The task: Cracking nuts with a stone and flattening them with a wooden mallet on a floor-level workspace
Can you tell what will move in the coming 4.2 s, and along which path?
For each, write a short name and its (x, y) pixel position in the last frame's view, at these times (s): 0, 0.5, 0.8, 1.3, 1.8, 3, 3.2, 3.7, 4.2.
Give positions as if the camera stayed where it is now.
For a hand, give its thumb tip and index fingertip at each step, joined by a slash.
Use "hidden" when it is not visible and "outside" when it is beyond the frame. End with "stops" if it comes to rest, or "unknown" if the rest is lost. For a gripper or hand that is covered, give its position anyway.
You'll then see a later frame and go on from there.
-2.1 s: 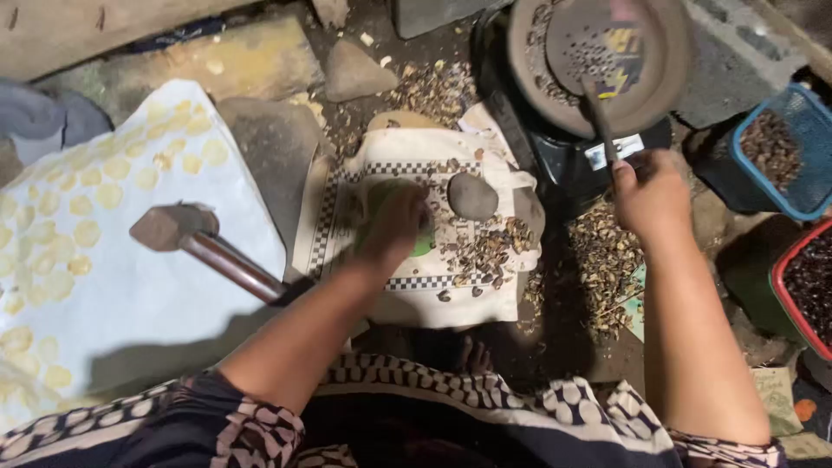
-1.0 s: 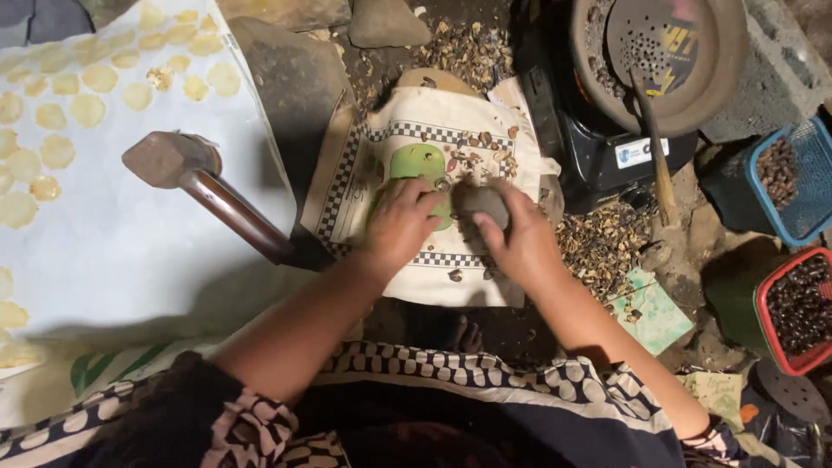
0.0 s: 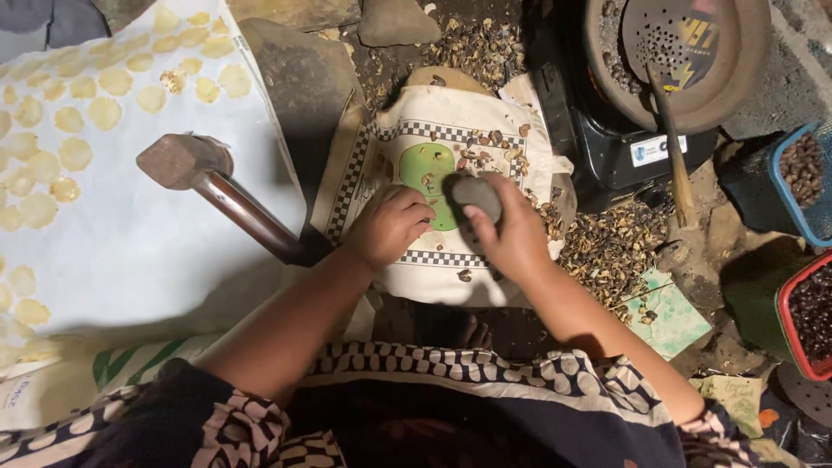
round grey stone: (476, 198) (475, 189) (460, 195) (510, 196) (515, 211) stops
left hand: (435, 228)/(431, 218) (432, 214)/(430, 209) (429, 204)/(426, 196) (441, 188)/(443, 184) (430, 174)/(432, 165) (472, 206)/(466, 209) (484, 190)/(484, 200) (490, 173)/(504, 190) (137, 81)/(148, 27)
right hand: (464, 206)/(479, 172) (469, 198)/(482, 175) (461, 209)/(471, 182) (502, 220)/(516, 181) (442, 230)/(445, 224) (587, 150)/(566, 143) (499, 209)/(496, 187) (640, 60)/(637, 61) (253, 216)/(268, 189)

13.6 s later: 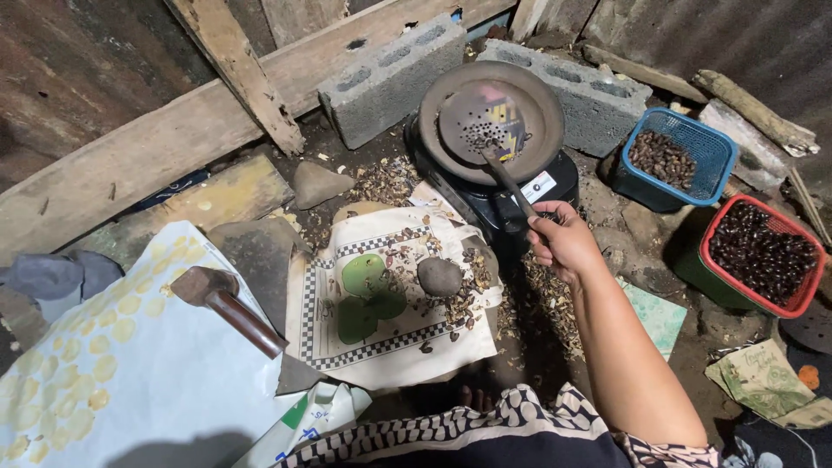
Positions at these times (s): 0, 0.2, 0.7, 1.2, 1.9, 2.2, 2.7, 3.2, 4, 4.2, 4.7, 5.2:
round grey stone: (439, 276) (439, 276) (439, 276) (439, 276) (439, 276) (439, 276) (439, 276) (439, 276) (435, 260) (438, 261) (414, 263) (418, 258)
perforated skimmer with wooden handle: (494, 165) (501, 162) (509, 156) (513, 153) (497, 133) (486, 143) stops
right hand: (530, 215)/(537, 204) (535, 214)/(542, 203) (544, 214)/(547, 204) (551, 216)/(554, 203) (541, 180)/(546, 174) (498, 207)/(496, 197) (447, 238)/(444, 221) (465, 228)/(471, 222) (411, 258)/(427, 238) (434, 279)/(429, 246) (413, 275)/(408, 249) (423, 274)/(416, 250)

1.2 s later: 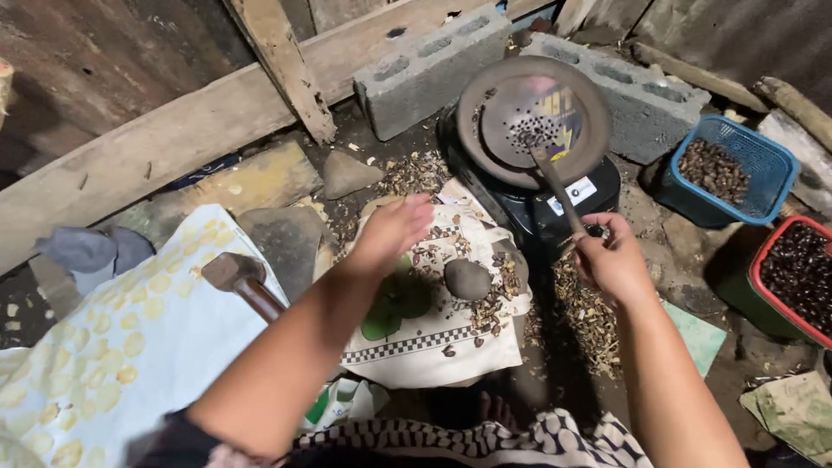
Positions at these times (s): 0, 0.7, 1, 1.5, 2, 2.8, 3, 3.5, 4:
round grey stone: (467, 278) (467, 278) (467, 278) (467, 278) (467, 278) (450, 271) (452, 272) (428, 272) (433, 267)
perforated skimmer with wooden handle: (546, 168) (529, 145) (516, 155) stops
left hand: (413, 201)/(424, 200) (423, 256)/(425, 261) (404, 291)/(414, 293) (390, 272)/(399, 270) (387, 278)/(396, 275) (392, 271)/(394, 272) (423, 277)/(428, 275) (411, 274)/(412, 265) (421, 273)/(417, 266)
right hand: (581, 237)/(585, 223) (573, 197)/(578, 190) (523, 221)/(522, 210) (467, 249)/(464, 230) (486, 240)/(493, 234) (429, 267)/(447, 247) (450, 291)/(448, 256) (429, 286)/(426, 258) (439, 285)/(433, 259)

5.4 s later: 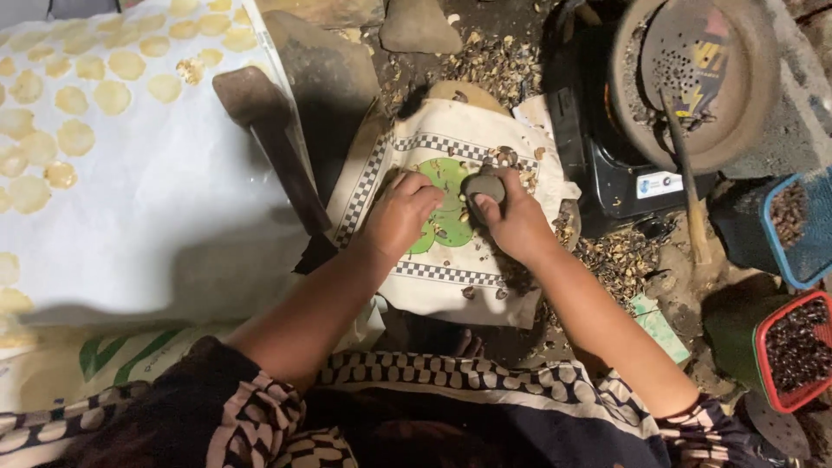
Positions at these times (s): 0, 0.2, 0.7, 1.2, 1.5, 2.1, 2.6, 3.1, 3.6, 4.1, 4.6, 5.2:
round grey stone: (484, 192) (476, 194) (525, 202) stops
wooden-handled mallet: (270, 137) (270, 137) (270, 137) (270, 137) (270, 137) (270, 137) (270, 137) (270, 137) (270, 137) (247, 122) (262, 109) (226, 90)
left hand: (442, 202)/(442, 199) (440, 203)/(442, 197) (442, 194)/(443, 189) (447, 189)/(454, 182) (512, 205)/(520, 174) (466, 198)/(468, 191) (457, 172)/(476, 184) (477, 202)/(487, 197) (480, 168)/(498, 162) (134, 127)/(143, 118) (204, 115)/(202, 120) (166, 124)/(163, 113)
right hand: (477, 201)/(489, 176) (471, 206)/(481, 181) (481, 218)/(479, 215) (676, 118)/(685, 106) (548, 187)/(527, 191) (540, 193)/(530, 188) (481, 218)/(476, 205) (504, 210)/(494, 201) (542, 213)/(535, 198) (236, 135)/(278, 127) (245, 133)/(291, 119) (215, 111)/(263, 105)

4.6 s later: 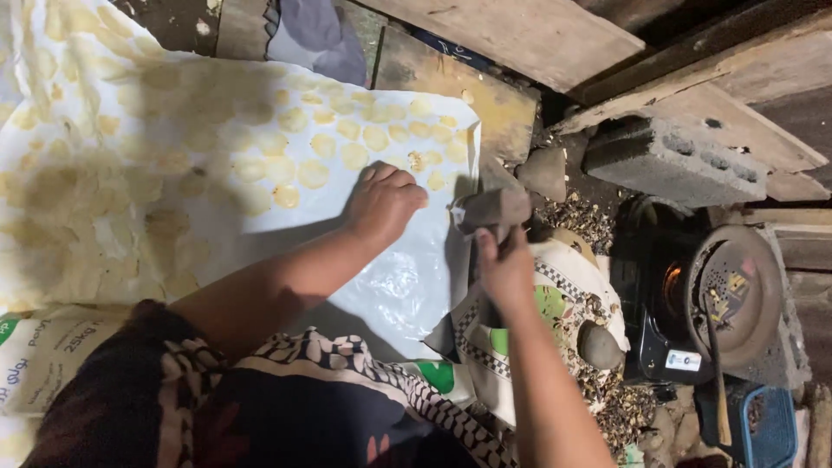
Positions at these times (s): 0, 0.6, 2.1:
wooden-handled mallet: (495, 226) (475, 202) (444, 179)
left hand: (428, 201)/(420, 203) (394, 195)/(399, 188) (361, 221)/(365, 211)
right hand: (468, 235)/(491, 231) (453, 210)/(477, 213) (428, 187)/(453, 198)

